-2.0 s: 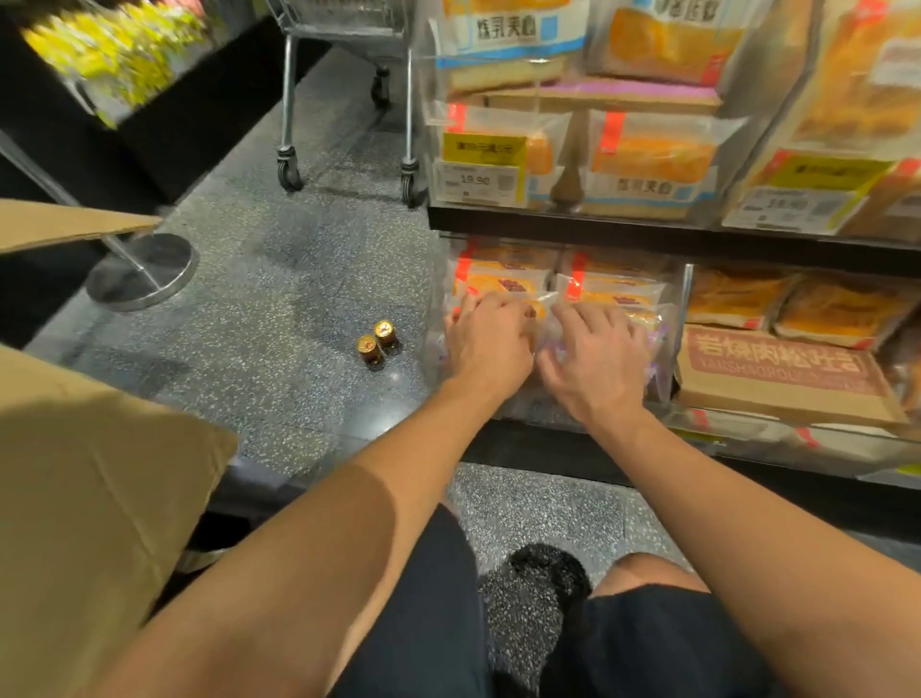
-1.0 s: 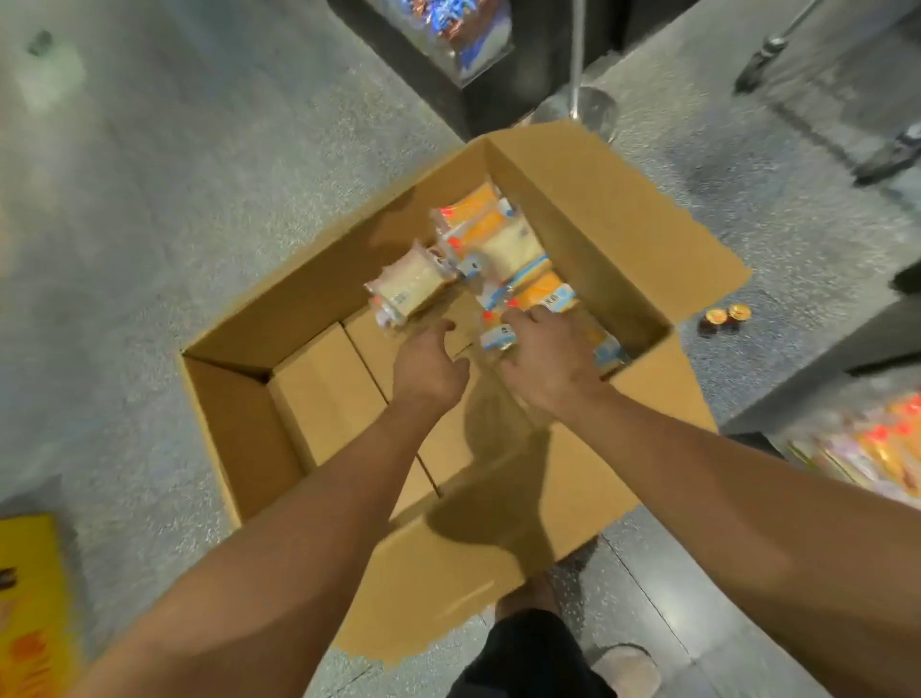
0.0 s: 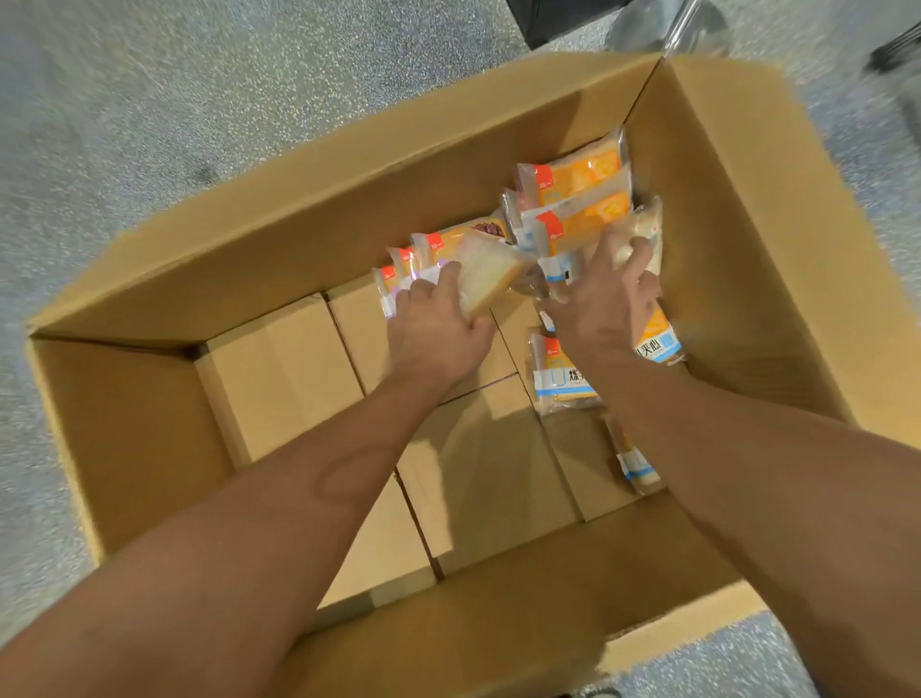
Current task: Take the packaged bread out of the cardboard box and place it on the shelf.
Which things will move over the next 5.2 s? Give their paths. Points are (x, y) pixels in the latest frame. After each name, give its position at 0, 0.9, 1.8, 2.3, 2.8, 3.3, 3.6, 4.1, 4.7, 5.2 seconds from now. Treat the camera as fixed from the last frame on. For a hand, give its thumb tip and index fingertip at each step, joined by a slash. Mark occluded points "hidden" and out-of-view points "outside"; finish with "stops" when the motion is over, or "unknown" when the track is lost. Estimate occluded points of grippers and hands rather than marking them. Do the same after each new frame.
purple-label bread pack: (479, 271) (465, 258) stops
blue-label bread pack: hidden (599, 314) outside outside outside outside outside outside outside outside
blue-label bread pack: (636, 245) (676, 336) hidden outside outside outside outside outside outside outside
left hand: (476, 316)/(451, 265) (613, 347)/(607, 295) outside outside outside outside outside outside outside outside
right hand: (549, 288)/(603, 236) (685, 333)/(687, 316) unknown

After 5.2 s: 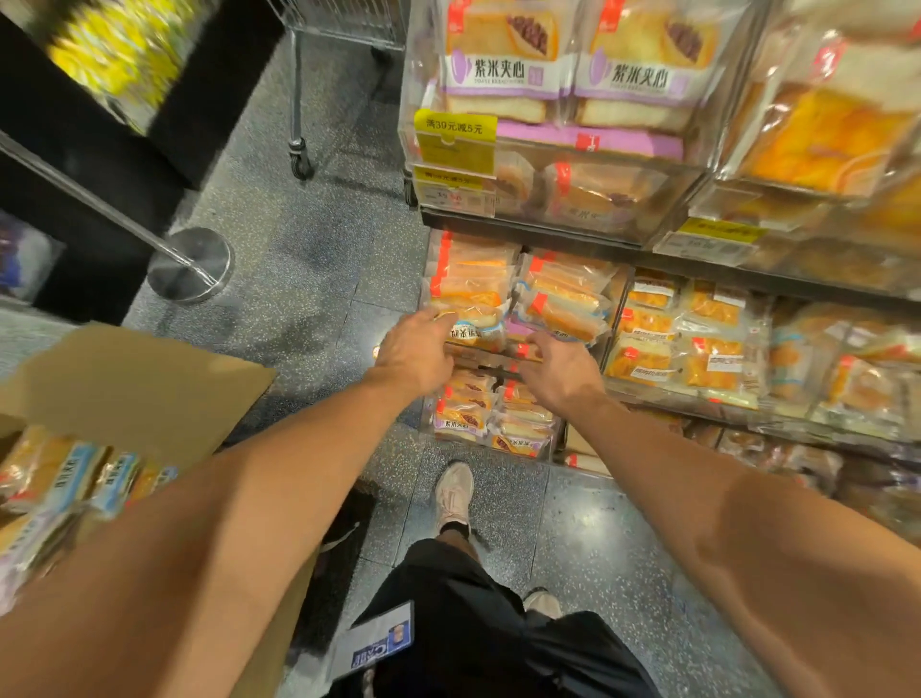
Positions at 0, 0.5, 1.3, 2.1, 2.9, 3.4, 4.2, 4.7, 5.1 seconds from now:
blue-label bread pack: hidden (141, 527) (141, 527) (144, 537) (45, 595) (10, 516) (474, 351) (464, 296) (475, 312)
blue-label bread pack: hidden (134, 495) (134, 495) (151, 513) (52, 560) (18, 515) (581, 345) (540, 311) (542, 315)
left hand: (444, 356)/(455, 308) (265, 531)/(235, 477) (31, 608)/(12, 583) (132, 549)/(117, 550) (27, 618)/(28, 593) outside (425, 352)/(460, 316) (425, 295)/(456, 270) (445, 316)/(467, 297)
right hand: (524, 360)/(529, 342) (300, 532)/(289, 477) (74, 562)/(70, 534) (167, 502)/(128, 497) (53, 546)/(55, 537) outside/(44, 485) (601, 352)/(606, 347) (567, 331)/(555, 320) (574, 331)/(567, 307)

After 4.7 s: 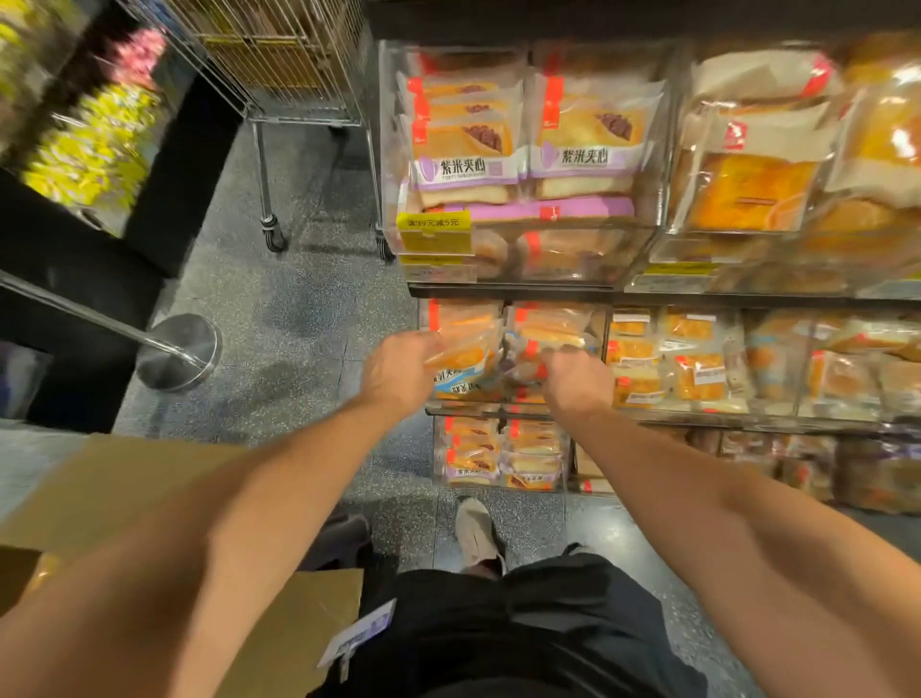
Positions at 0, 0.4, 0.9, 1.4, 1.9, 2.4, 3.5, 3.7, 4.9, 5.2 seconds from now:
blue-label bread pack: (460, 363) (473, 375) (474, 356) (467, 339) (473, 317) (460, 311) stops
blue-label bread pack: (532, 360) (534, 360) (547, 351) (558, 351) (558, 351) (558, 351) hidden hidden hidden hidden
blue-label bread pack: (67, 606) (67, 606) (67, 606) (67, 606) (67, 606) (67, 606) (67, 606) (67, 606) (94, 687) outside
blue-label bread pack: (131, 592) (131, 592) (131, 592) (131, 592) (131, 592) (131, 592) (131, 592) (131, 592) (158, 616) (170, 638)
left hand: (424, 367)/(448, 338) (444, 381)/(462, 358) (462, 366)/(462, 338) (441, 322)/(417, 319) (456, 352)/(448, 316) (454, 363)/(451, 321) (242, 570)/(240, 565) (143, 663)/(136, 654) outside outside
right hand: (561, 375)/(548, 366) (567, 371)/(556, 348) (525, 355)/(538, 343) (478, 377)/(499, 328) (486, 326)/(512, 316) (483, 337)/(493, 317) (297, 536)/(283, 511) (182, 614)/(170, 592) (162, 624)/(155, 575) (184, 630)/(171, 588)

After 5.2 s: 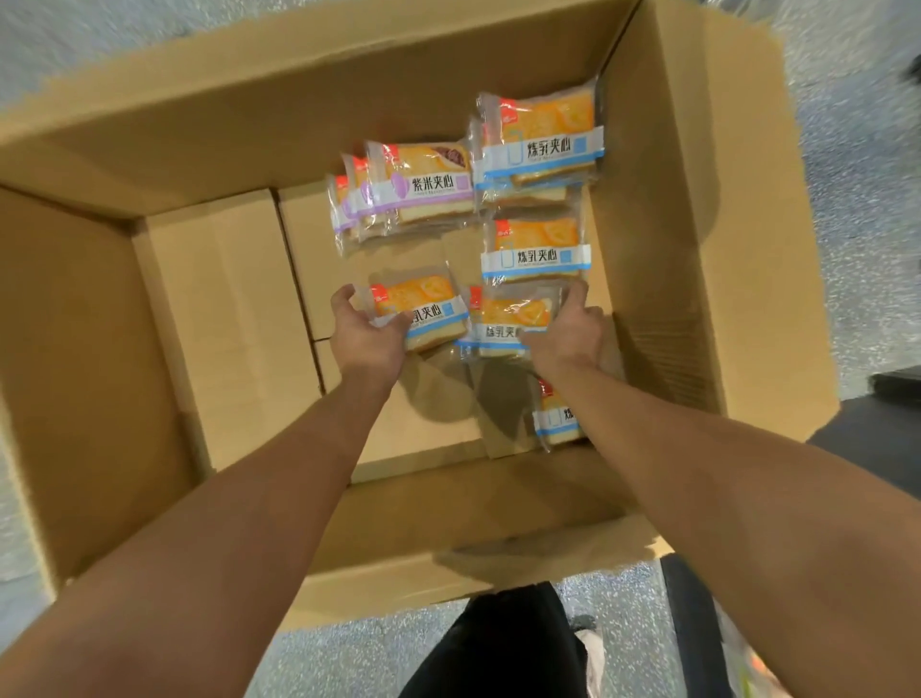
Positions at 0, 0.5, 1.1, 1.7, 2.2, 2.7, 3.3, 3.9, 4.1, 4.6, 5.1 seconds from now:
blue-label bread pack: (420, 309) (488, 300) outside outside outside outside outside outside outside outside outside
blue-label bread pack: (511, 321) (608, 323) outside outside outside outside outside stops
left hand: (406, 308)/(356, 287) (479, 310)/(452, 271) outside outside outside outside outside outside outside outside outside
right hand: (526, 335)/(564, 288) (626, 343)/(663, 307) outside outside outside outside outside outside outside outside outside

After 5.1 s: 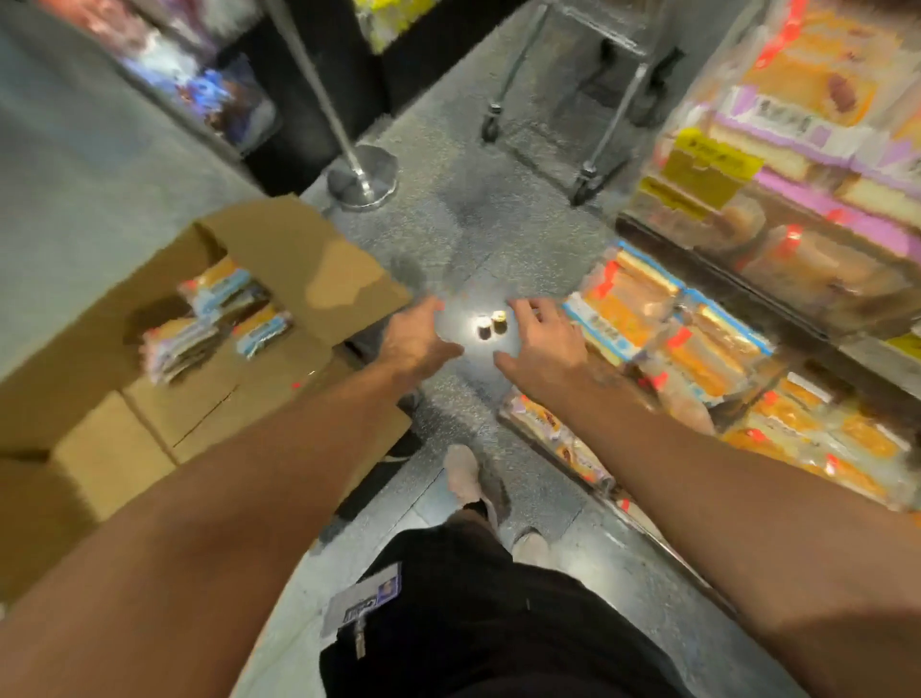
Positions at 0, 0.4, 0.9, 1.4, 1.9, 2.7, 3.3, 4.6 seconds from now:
blue-label bread pack: (260, 330) (260, 330) (260, 330) (267, 320) (203, 314) (604, 301) (658, 301) (669, 325)
blue-label bread pack: hidden (308, 380) (308, 380) (317, 394) (255, 350) (652, 363) (713, 350) (725, 379)
left hand: (471, 345)/(443, 308) (259, 374)/(229, 352) (239, 346)/(226, 345) (260, 344)/(257, 333) (198, 326)/(214, 317) (575, 304)/(598, 291) (632, 292)/(646, 279) (636, 330)/(651, 309)
right hand: (496, 359)/(511, 311) (288, 371)/(290, 331) (301, 363)/(293, 355) (321, 371)/(325, 375) (272, 350)/(269, 346) (670, 367)/(680, 366) (739, 366)/(740, 340) (716, 388)/(746, 374)

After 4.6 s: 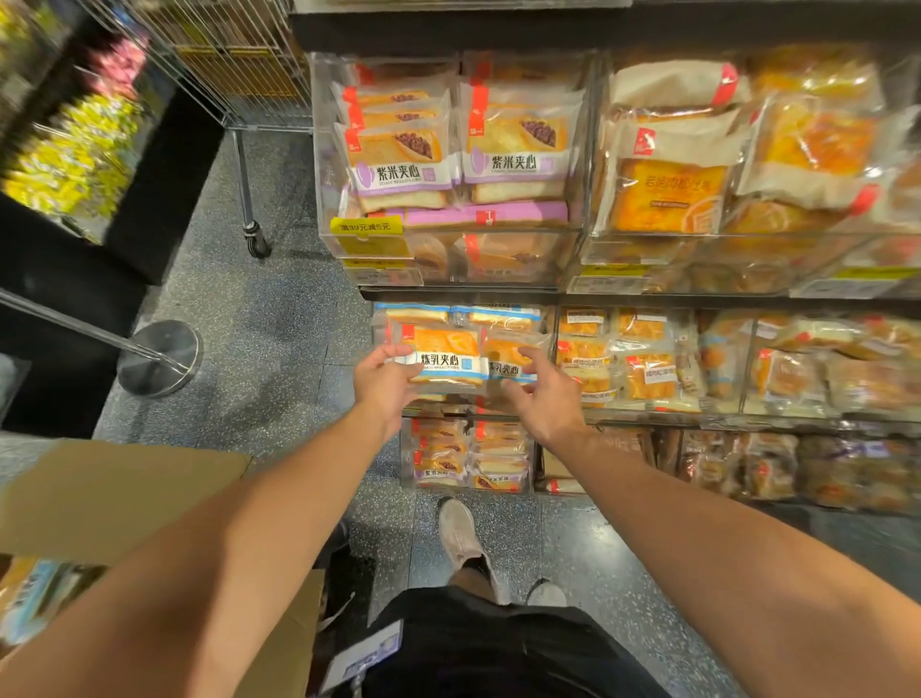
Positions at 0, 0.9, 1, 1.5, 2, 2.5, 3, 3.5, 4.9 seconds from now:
blue-label bread pack: (439, 355) (504, 328) (505, 326) (507, 320) (499, 319) (499, 319) hidden hidden hidden
blue-label bread pack: (19, 593) (19, 593) (19, 593) (19, 593) (19, 593) (19, 593) (19, 593) (19, 593) (12, 663)
blue-label bread pack: (54, 599) (54, 599) (54, 599) (54, 599) (54, 599) (54, 599) (54, 599) (54, 599) (53, 657)
left hand: (419, 375)/(416, 354) (478, 345)/(470, 324) (479, 342)/(472, 319) (468, 341)/(473, 317) (445, 366)/(435, 338) (202, 582)/(160, 559) outside outside outside
right hand: (505, 378)/(521, 350) (534, 339)/(543, 334) (536, 335)/(542, 331) (514, 360)/(516, 334) (499, 374)/(499, 340) (240, 571)/(222, 514) outside outside (51, 652)/(45, 650)

